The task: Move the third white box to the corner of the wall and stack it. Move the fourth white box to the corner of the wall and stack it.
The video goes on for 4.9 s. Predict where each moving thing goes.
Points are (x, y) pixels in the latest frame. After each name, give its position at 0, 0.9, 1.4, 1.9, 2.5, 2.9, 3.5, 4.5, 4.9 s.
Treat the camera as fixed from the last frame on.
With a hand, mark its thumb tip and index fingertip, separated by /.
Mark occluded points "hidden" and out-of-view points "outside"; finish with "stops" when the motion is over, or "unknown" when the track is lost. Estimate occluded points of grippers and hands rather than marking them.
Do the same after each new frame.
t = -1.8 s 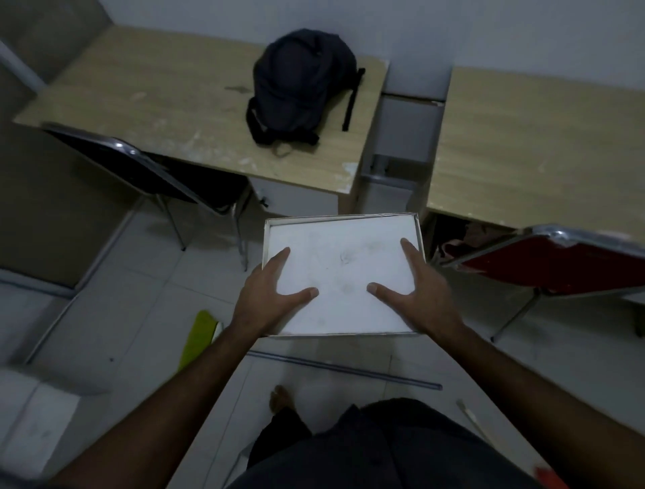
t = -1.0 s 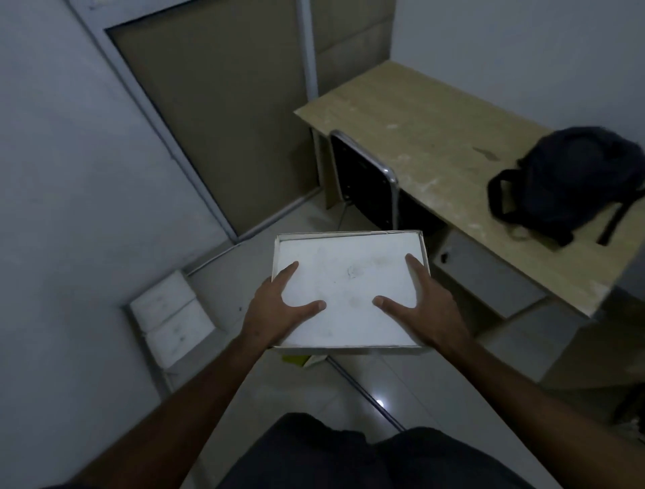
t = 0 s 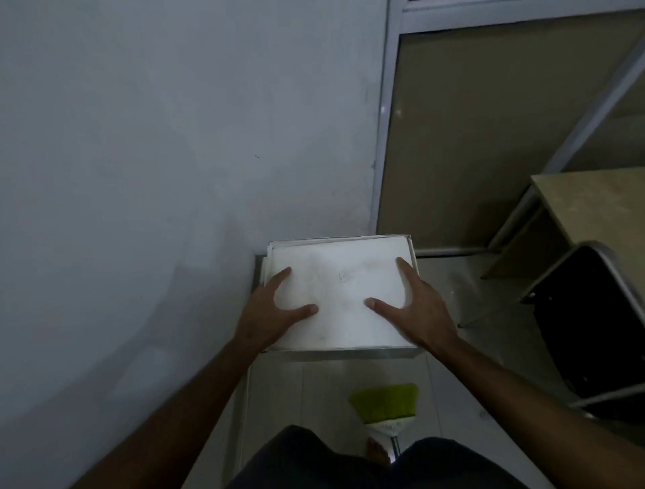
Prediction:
white cardboard box with scribble: (341, 294) (274, 221) (280, 251) (281, 257) stops
left hand: (317, 308)/(289, 268) (258, 226)/(245, 208) (268, 255)/(257, 241) (270, 262)/(261, 248) (272, 263)/(263, 252) (272, 262)/(262, 251) (272, 265)/(262, 253) (275, 242)/(267, 224) (280, 225)/(276, 204)
right hand: (369, 300)/(401, 258) (287, 219)/(313, 201) (292, 250)/(310, 234) (291, 257)/(306, 243) (291, 259)/(305, 246) (291, 257)/(305, 244) (291, 260)/(305, 246) (287, 236)/(303, 223) (308, 225)/(328, 212)

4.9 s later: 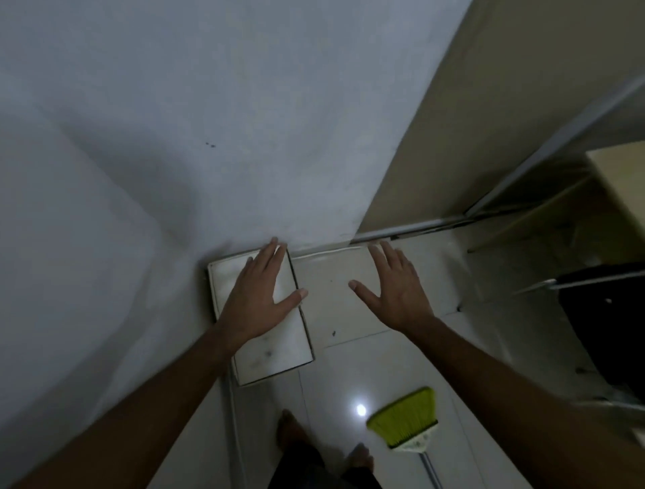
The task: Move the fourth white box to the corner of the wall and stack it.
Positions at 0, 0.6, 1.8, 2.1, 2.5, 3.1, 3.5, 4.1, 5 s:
left hand: (304, 289)/(281, 244) (546, 421)/(527, 324) outside outside unknown
right hand: (352, 280)/(373, 246) (593, 418)/(625, 369) outside unknown

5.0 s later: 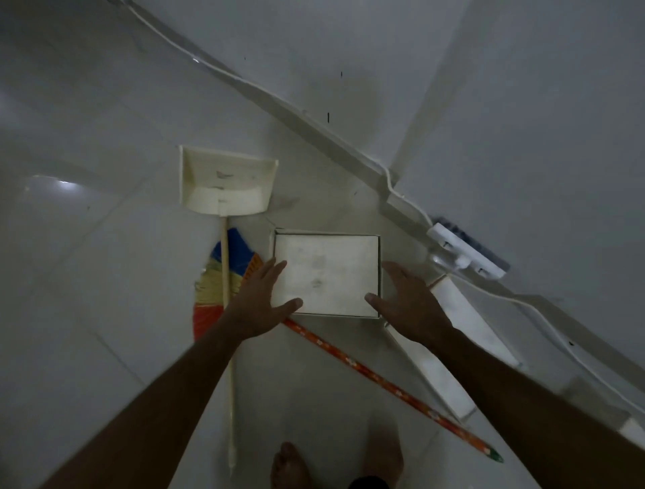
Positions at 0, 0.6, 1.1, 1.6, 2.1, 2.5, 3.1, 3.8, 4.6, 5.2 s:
white cardboard box with round smudge: (326, 274) (325, 275) (325, 276) (352, 270) outside hidden hidden hidden hidden hidden
left hand: (302, 300)/(281, 258) (306, 288)/(288, 257) (307, 285)/(287, 253) (321, 289)/(295, 234) unknown
right hand: (367, 293)/(383, 262) (345, 284)/(360, 257) (339, 288)/(360, 259) (371, 292)/(412, 247) unknown

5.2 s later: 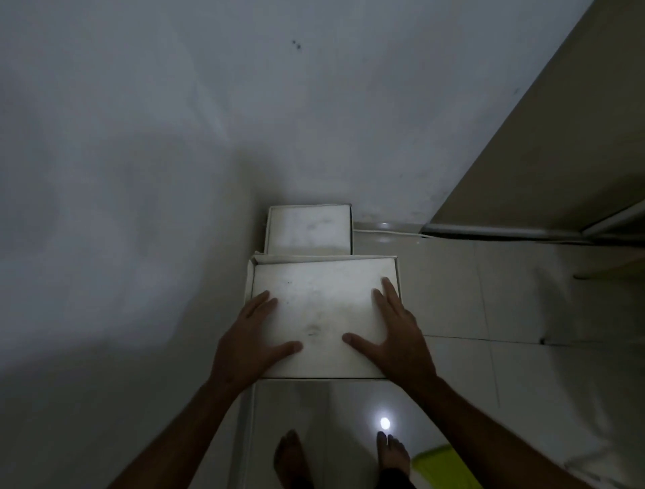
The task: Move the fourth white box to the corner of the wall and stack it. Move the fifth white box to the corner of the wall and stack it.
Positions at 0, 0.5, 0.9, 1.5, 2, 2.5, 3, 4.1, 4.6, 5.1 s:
white cardboard box with round smudge: (322, 318) (303, 305) (304, 303) (303, 298) (304, 299) (303, 300) (303, 300) (303, 300) hidden hidden
left hand: (302, 344)/(275, 295) (290, 321)/(273, 291) (292, 318)/(276, 290) (292, 313)/(276, 287) (292, 312)/(276, 286) (305, 320)/(288, 287) (349, 357)/(333, 297) unknown
right hand: (344, 334)/(375, 287) (317, 316)/(341, 286) (317, 314)/(339, 287) (316, 309)/(338, 285) (316, 309)/(337, 284) (321, 316)/(341, 288) (377, 343)/(406, 306) unknown

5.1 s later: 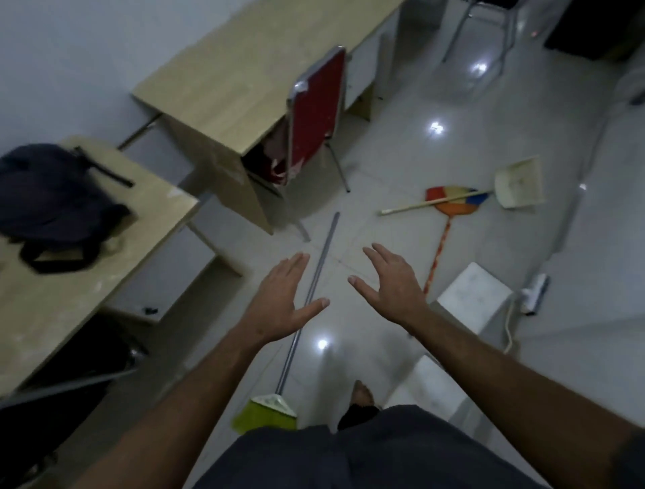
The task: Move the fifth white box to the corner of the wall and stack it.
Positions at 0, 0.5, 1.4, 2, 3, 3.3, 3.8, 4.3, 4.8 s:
white cardboard box with faint stains: (475, 297) (475, 297) (475, 297) (475, 297) (475, 297) (476, 295) (477, 293) (520, 289) (526, 278)
left hand: (326, 298)/(305, 251) (434, 239)/(436, 202) (534, 200)/(558, 188) (555, 207)/(580, 219) (477, 281)/(500, 288) (472, 283)/(496, 291) (472, 282)/(498, 289) (514, 271)/(552, 291) (531, 251)/(582, 297)
right hand: (352, 277)/(366, 251) (468, 244)/(491, 242) (551, 230)/(578, 249) (554, 239)/(569, 268) (464, 297)/(470, 313) (464, 297)/(470, 316) (465, 293)/(472, 318) (502, 284)/(505, 325) (501, 260)/(492, 318)

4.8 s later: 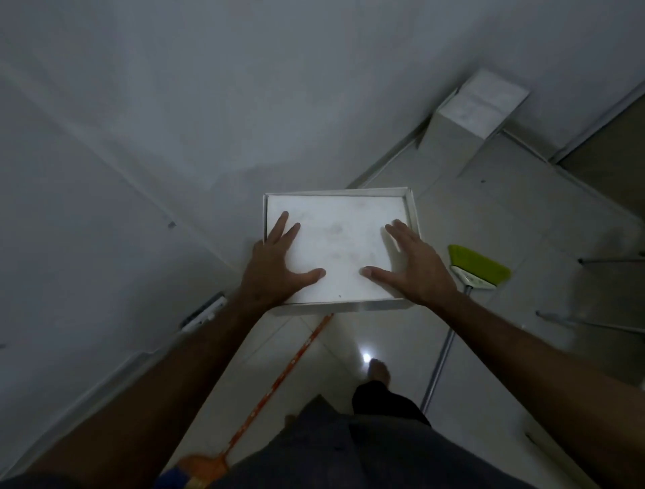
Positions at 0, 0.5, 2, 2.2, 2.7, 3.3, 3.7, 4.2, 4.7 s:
white cardboard box with faint stains: (341, 249) (506, 178) outside outside (545, 34) (524, 51) (517, 60) stops
left hand: (325, 272)/(296, 222) (494, 198)/(446, 147) outside outside (536, 34)/(530, 23) (516, 51)/(511, 41) (508, 59)/(504, 51) (507, 62)/(505, 49) (505, 63)/(504, 49)
right hand: (364, 269)/(389, 223) (534, 204)/(551, 161) (619, 1)/(638, 7) (597, 7)/(615, 14) (544, 47)/(562, 51) (525, 62)/(541, 65) (517, 71)/(532, 74) stops

